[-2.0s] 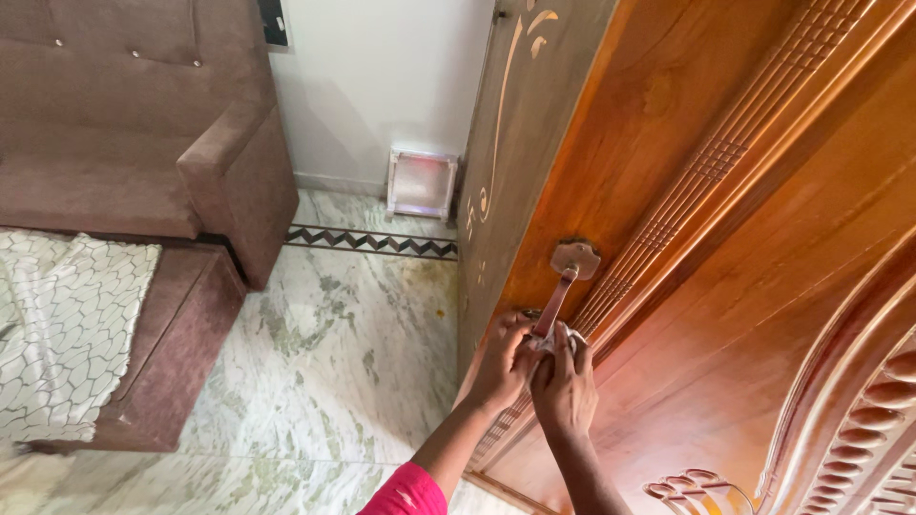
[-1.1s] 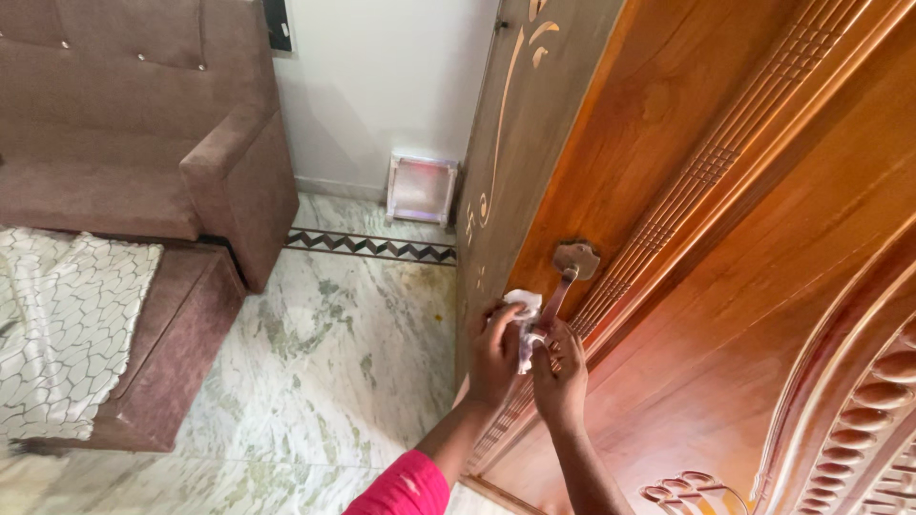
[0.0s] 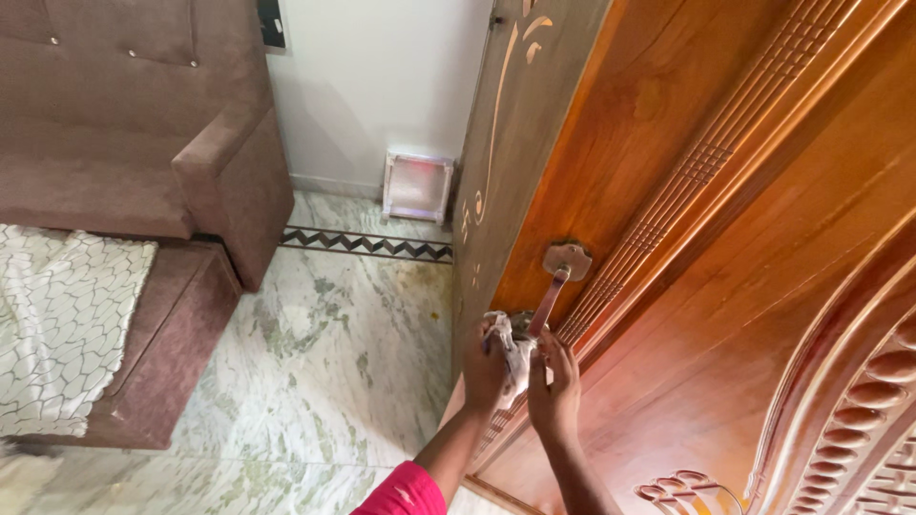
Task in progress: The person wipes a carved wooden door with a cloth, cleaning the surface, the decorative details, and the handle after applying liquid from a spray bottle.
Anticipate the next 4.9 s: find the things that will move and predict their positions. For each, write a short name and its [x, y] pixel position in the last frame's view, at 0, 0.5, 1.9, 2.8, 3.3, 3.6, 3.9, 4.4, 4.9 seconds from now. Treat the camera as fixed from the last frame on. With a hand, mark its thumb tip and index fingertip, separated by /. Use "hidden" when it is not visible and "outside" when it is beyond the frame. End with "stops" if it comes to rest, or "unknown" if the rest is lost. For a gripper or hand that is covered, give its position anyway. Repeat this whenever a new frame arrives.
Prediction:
white cleaning cloth: [511, 355] [556, 344] [846, 92] [767, 116] outside [848, 17] [824, 18] [821, 25] [816, 34]
left hand: [493, 331]/[499, 320] [520, 337]/[514, 318] [824, 88]/[880, 16] [765, 120]/[789, 39] outside [805, 1]/outside [801, 4]/outside [791, 30]/outside [817, 36]/outside
right hand: [540, 351]/[544, 331] [574, 348]/[583, 330] [859, 104]/[885, 29] [788, 117]/[799, 56] outside outside [844, 12]/outside [883, 28]/outside outside

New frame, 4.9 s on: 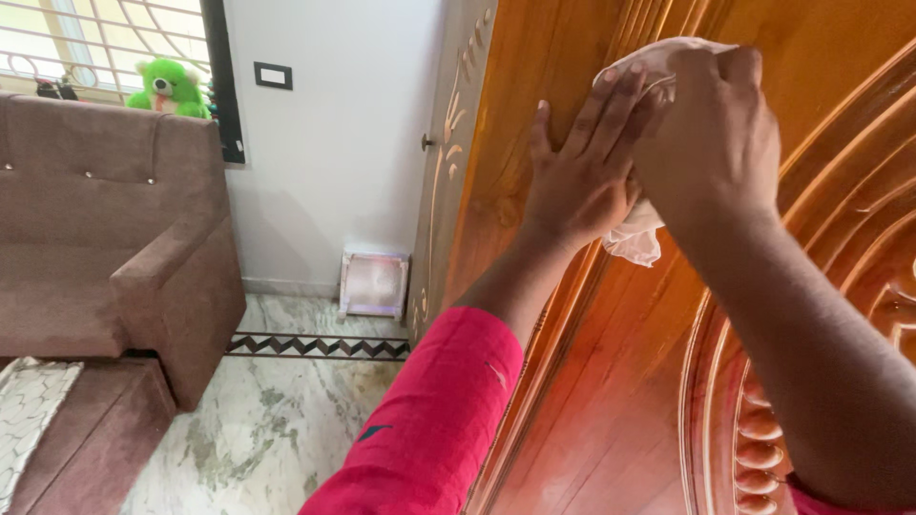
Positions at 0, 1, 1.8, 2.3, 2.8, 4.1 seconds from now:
white cleaning cloth: [644, 150] [736, 99] [710, 113] [715, 124] [713, 150] [664, 243]
left hand: [647, 150]/[654, 93] [729, 97]/[740, 10] [716, 110]/[716, 38] [703, 152]/[706, 83] [697, 191]/[702, 128] [650, 277]/[646, 218]
right hand: [663, 105]/[677, 87] [701, 99]/outside [662, 138]/[740, 48] [654, 188]/[729, 99] [647, 225]/[719, 139] [602, 312]/[663, 240]

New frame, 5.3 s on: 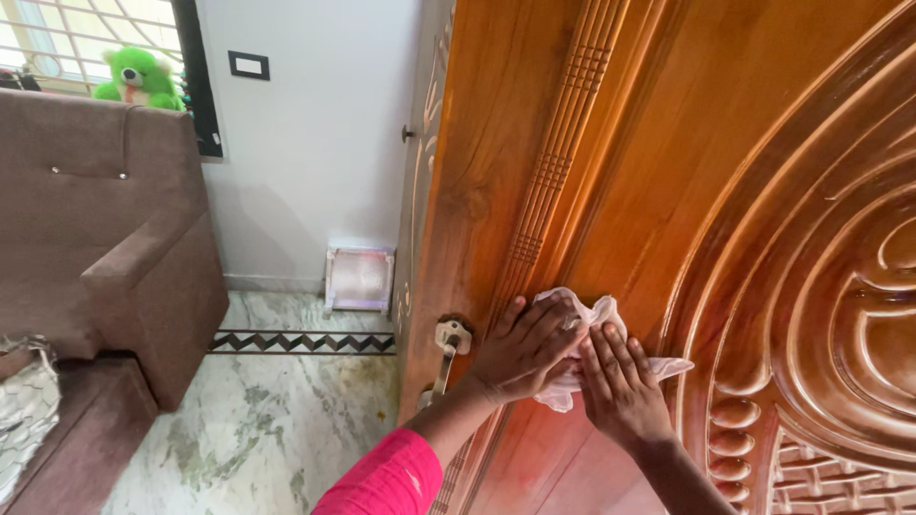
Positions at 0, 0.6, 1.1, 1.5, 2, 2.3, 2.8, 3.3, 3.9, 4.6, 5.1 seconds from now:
white cleaning cloth: [580, 343] [570, 428] [563, 458] [548, 447] [558, 481] [571, 476] [542, 496] [583, 479] [575, 498] [624, 373] [617, 305]
left hand: [578, 364]/[578, 320] [553, 411]/[547, 373] [544, 414]/[535, 405] [503, 388]/[506, 390] [566, 467]/[546, 399] [530, 448]/[533, 421] [567, 466]/[551, 398] [489, 432]/[498, 418] [508, 441]/[504, 433] [571, 378]/[577, 338] [605, 293]/[613, 247]
right hand: [581, 372]/[587, 335] [614, 418]/[607, 394] [593, 436]/[587, 423] [630, 419]/[625, 421] [581, 452]/[577, 427] [614, 435]/[602, 433] [570, 468]/[577, 421] [685, 434]/[672, 425] [680, 457]/[675, 441] [686, 406]/[709, 378] [622, 293]/[643, 258]

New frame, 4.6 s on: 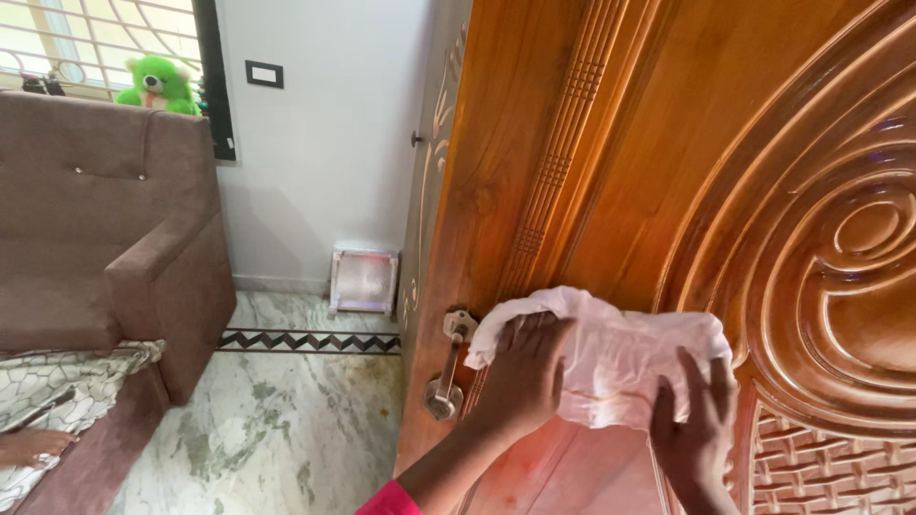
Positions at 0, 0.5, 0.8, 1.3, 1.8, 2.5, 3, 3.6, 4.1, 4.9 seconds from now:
white cleaning cloth: [608, 355] [603, 294] [617, 236] [687, 107] [681, 94] [670, 109] [635, 168] [605, 270] [585, 337] [598, 309]
left hand: [560, 360]/[566, 323] [592, 283]/[599, 240] [609, 226]/[614, 179] [677, 97]/[687, 28] [678, 58]/[681, 10] [659, 82]/[664, 18] [632, 154]/[631, 102] [603, 258]/[602, 215] [575, 329]/[579, 296] [589, 300]/[596, 263]
right hand: [665, 386]/[686, 359] [608, 284]/[627, 251] [623, 220]/[643, 182] [706, 76]/[753, 18] [718, 34]/outside [694, 76]/[744, 20] [649, 148]/[684, 111] [608, 257]/[636, 242] [583, 328]/[601, 314] [592, 299]/[618, 281]

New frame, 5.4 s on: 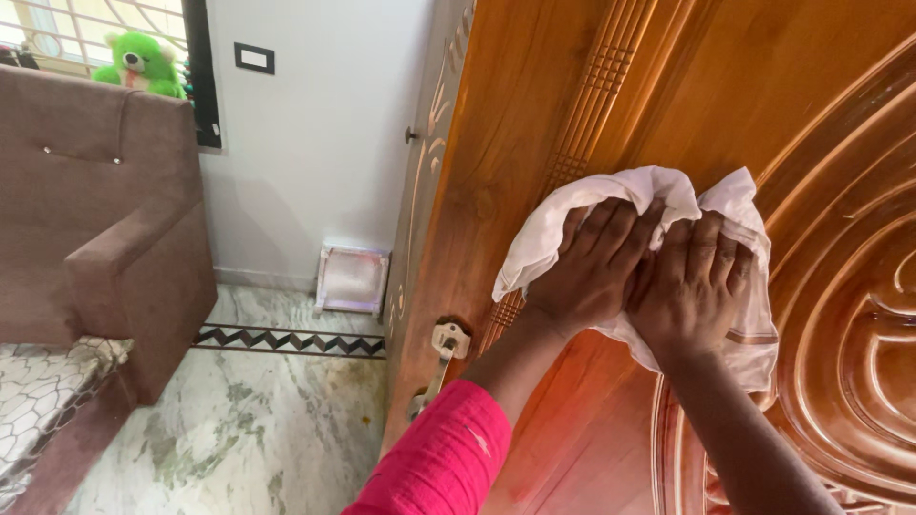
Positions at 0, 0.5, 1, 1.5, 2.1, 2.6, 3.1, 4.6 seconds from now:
white cleaning cloth: [651, 265] [627, 324] [587, 402] [557, 450] [596, 381] [631, 290] [617, 317] outside
left hand: [646, 252]/[656, 202] [627, 311]/[627, 268] [579, 396]/[583, 358] [547, 457]/[558, 428] [583, 378]/[589, 343] [626, 282]/[634, 239] [607, 317]/[612, 277] outside
right hand: [652, 247]/[685, 225] [623, 306]/[653, 292] [585, 391]/[599, 380] [560, 438]/[574, 417] [592, 370]/[608, 360] [629, 281]/[664, 262] [615, 320]/[647, 310] outside

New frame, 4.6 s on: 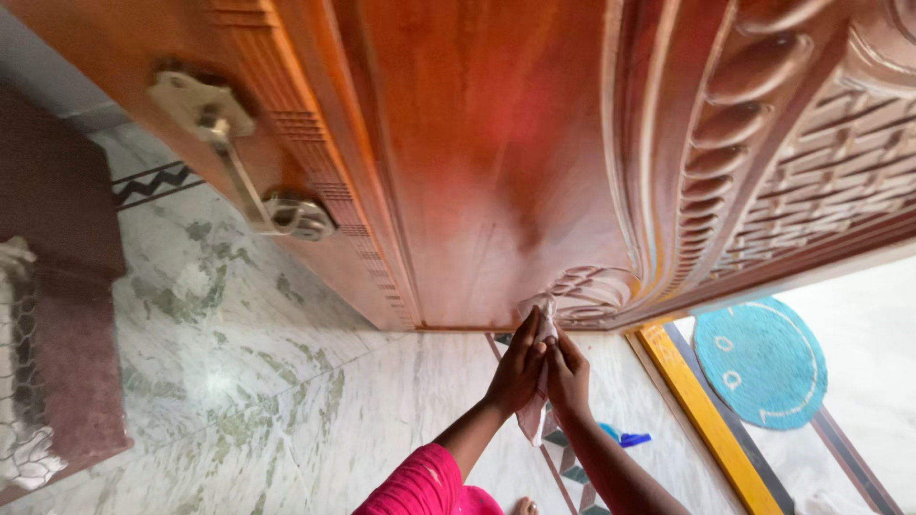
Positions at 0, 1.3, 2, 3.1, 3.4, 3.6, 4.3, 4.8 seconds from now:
white cleaning cloth: [540, 372] [517, 474] [556, 427] [602, 396] [602, 399] [604, 400] [593, 397] [566, 418]
blue spray bottle: [618, 436] [618, 436] [659, 392] [665, 393] [663, 395] [665, 394] [666, 403] [662, 386]
left hand: [542, 344]/[537, 310] [528, 453]/[532, 454] [548, 412]/[548, 410] [594, 382]/[595, 379] [595, 383]/[598, 382] [595, 386]/[599, 385] [591, 380]/[588, 377] [564, 400]/[561, 396]
right hand: [549, 344]/[547, 324] [546, 440]/[546, 432] [608, 429]/[631, 430] [597, 450]/[613, 421] [589, 454]/[605, 428] [595, 447]/[615, 426] [614, 452]/[637, 447] [635, 424]/[664, 429]

